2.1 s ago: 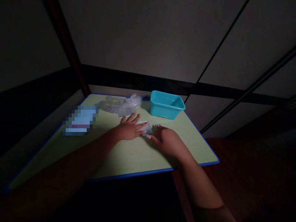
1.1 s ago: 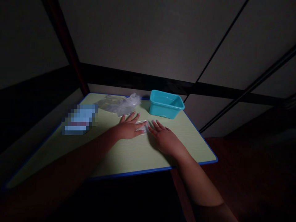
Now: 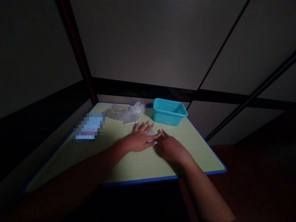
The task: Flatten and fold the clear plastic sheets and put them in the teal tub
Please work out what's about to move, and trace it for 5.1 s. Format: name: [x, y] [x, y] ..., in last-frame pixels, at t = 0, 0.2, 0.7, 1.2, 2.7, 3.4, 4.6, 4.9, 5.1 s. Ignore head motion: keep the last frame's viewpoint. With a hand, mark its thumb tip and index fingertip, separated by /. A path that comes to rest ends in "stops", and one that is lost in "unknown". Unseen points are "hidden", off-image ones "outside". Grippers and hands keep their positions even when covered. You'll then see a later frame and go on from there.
folded clear plastic sheet: [152, 136] [150, 135] [148, 135] [147, 134] [148, 135] [148, 135] [145, 133] [145, 134] [145, 136]
left hand: [155, 143]/[160, 135] [154, 141]/[158, 135] [151, 137]/[152, 128] [147, 140]/[145, 124] [149, 142]/[147, 126] [149, 142]/[146, 125] [145, 127]/[144, 122] [147, 128]/[147, 125] [147, 129]/[144, 130]
right hand: [161, 146]/[153, 138] [160, 145]/[154, 138] [155, 147]/[154, 138] [155, 147]/[154, 139] [154, 130]/[156, 134] [149, 128]/[156, 134] [150, 124]/[152, 124] [151, 126]/[151, 126] [151, 127]/[151, 126]

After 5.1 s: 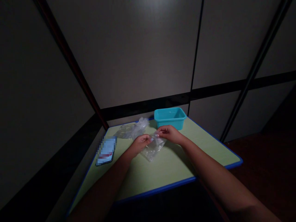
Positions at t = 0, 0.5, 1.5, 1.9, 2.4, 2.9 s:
folded clear plastic sheet: [153, 147] [154, 147] [158, 147] stops
left hand: [153, 139]/[151, 141] [148, 135]/[154, 136] [155, 141]/[158, 143] [158, 144]/[162, 143] [156, 143]/[161, 144] [155, 142]/[159, 142]
right hand: [155, 137]/[156, 136] [156, 135]/[157, 135] [156, 132]/[158, 135] [157, 131]/[158, 133] [159, 128]/[163, 133] [160, 129]/[163, 134]

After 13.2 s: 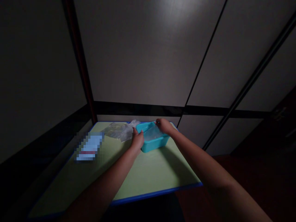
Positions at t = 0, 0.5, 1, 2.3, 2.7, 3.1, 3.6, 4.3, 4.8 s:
folded clear plastic sheet: [153, 132] [154, 129] [154, 125] [153, 133] [151, 136] [152, 135] [151, 135] [156, 132] [154, 136]
left hand: [142, 130]/[134, 125] [156, 125]/[157, 122] [158, 123]/[162, 116] unknown
right hand: [155, 122]/[156, 125] [156, 118]/[156, 120] [156, 116]/[155, 119] [159, 132]/[154, 128] [157, 137]/[152, 131] [159, 136]/[154, 128] [157, 140]/[153, 134] [158, 131]/[155, 130] [159, 140]/[157, 141]

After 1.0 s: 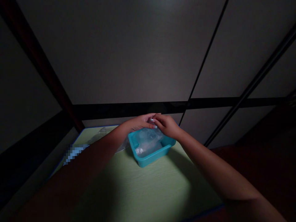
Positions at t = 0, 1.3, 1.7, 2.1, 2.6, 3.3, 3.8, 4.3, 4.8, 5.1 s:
folded clear plastic sheet: [149, 139] [150, 145] [149, 148] [149, 148] [149, 147] [154, 145] [152, 149] [151, 151] [153, 148] [156, 136]
right hand: [152, 121]/[152, 124] [159, 138]/[152, 132] [156, 144]/[150, 135] [159, 142]/[153, 132] [157, 147]/[151, 138] [157, 138]/[153, 137] [159, 148]/[158, 148] [155, 150]/[153, 151] [160, 145]/[156, 147] [157, 137]/[155, 137]

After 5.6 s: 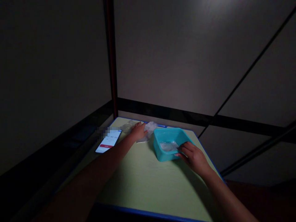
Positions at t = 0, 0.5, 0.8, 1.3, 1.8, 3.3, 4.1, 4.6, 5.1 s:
teal plastic tub: [172, 145] [180, 138] [179, 136] stops
crumpled clear plastic sheet: [149, 128] [151, 127] [152, 129] [144, 126] [140, 137] hidden hidden [138, 133] [142, 138]
small clear plastic sheet: hidden hidden hidden [155, 133] [153, 133] [152, 171] stops
left hand: [148, 131]/[146, 124] [154, 127]/[149, 122] [151, 128]/[151, 128] [144, 123]/[143, 124] [139, 135]/[138, 136] unknown
right hand: [178, 154]/[178, 153] [184, 144]/[185, 144] [184, 141]/[185, 138] [165, 145]/[164, 140] [145, 138]/[150, 131] [151, 144]/[150, 141] [153, 141]/[152, 140] [148, 163]/[145, 164] [157, 140]/[155, 137]

